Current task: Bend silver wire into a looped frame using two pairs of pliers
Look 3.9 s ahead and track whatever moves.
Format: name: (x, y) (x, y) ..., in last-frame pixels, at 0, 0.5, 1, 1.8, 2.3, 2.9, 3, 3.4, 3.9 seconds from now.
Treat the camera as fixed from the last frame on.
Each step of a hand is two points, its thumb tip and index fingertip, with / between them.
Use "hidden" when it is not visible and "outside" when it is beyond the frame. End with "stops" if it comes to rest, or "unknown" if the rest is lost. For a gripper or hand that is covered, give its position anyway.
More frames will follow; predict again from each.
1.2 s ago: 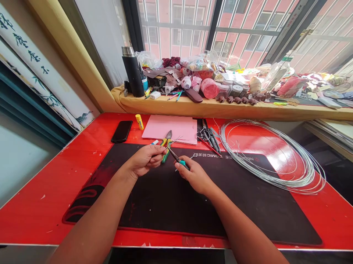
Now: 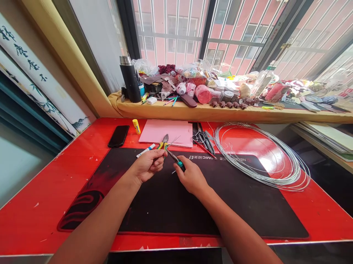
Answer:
short piece of silver wire: (167, 149) (170, 148) (168, 148) (169, 148) (171, 147) (170, 147) (170, 147) (175, 147) (174, 147)
left hand: (166, 151)/(167, 156) (167, 151)/(167, 157) (166, 151)/(166, 156) (168, 150)/(168, 156) (168, 150)/(169, 155) (168, 150)/(168, 150) (168, 150)/(168, 149) (172, 149)/(174, 151) (176, 152)/(177, 158)
right hand: (176, 165)/(174, 160) (177, 162)/(173, 161) (176, 164)/(173, 162) (177, 164)/(176, 161) (181, 168)/(177, 158) (180, 169)/(177, 158) (180, 169)/(177, 158) (182, 168)/(179, 157) (181, 166)/(177, 157)

